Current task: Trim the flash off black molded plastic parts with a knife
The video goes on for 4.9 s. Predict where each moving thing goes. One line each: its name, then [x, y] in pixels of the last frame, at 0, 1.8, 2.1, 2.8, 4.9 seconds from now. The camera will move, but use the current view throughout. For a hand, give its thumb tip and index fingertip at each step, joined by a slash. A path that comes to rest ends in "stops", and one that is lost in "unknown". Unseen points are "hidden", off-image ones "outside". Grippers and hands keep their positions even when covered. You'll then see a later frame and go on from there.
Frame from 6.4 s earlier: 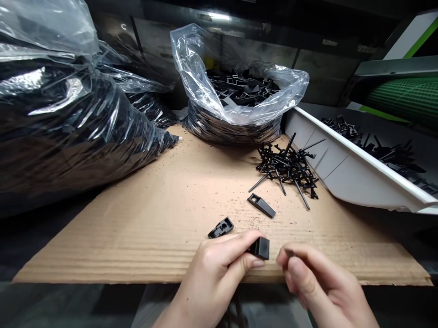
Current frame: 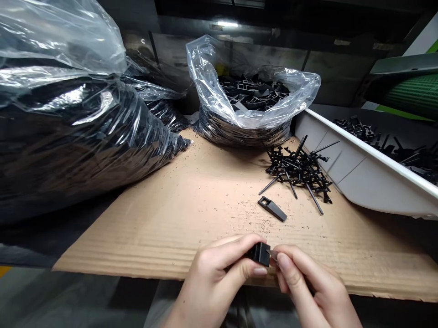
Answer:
small trimming knife: hidden hidden [276, 296] [279, 256] [312, 297]
blocky black plastic part: [259, 253] [258, 249] [262, 255] [264, 259] [271, 286]
left hand: [260, 261]/[276, 252] [261, 253]/[274, 249] [258, 256]/[275, 253] [250, 256]/[274, 252] [261, 276]/[283, 266]

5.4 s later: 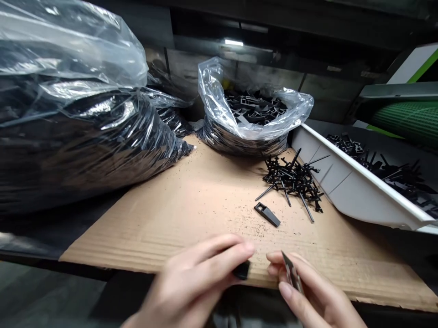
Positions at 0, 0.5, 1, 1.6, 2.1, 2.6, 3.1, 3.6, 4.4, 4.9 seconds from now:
small trimming knife: [292, 272] [280, 219] [285, 243] [263, 246] [262, 233] [279, 241] [270, 258] [270, 258] [283, 259] [294, 264]
flat tapered black plastic part: [267, 214] [267, 211] [247, 235] [247, 239] [248, 240] [251, 246] [253, 252] [254, 251] [259, 259] [260, 261]
right hand: [279, 284]/[273, 271] [278, 217]/[276, 223] [282, 259]/[275, 235] [271, 257]/[261, 253] [270, 241]/[264, 242] [283, 254]/[270, 242] [278, 270]/[270, 270] [279, 269]/[269, 268] [272, 269]/[259, 251] [267, 266]/[259, 255]

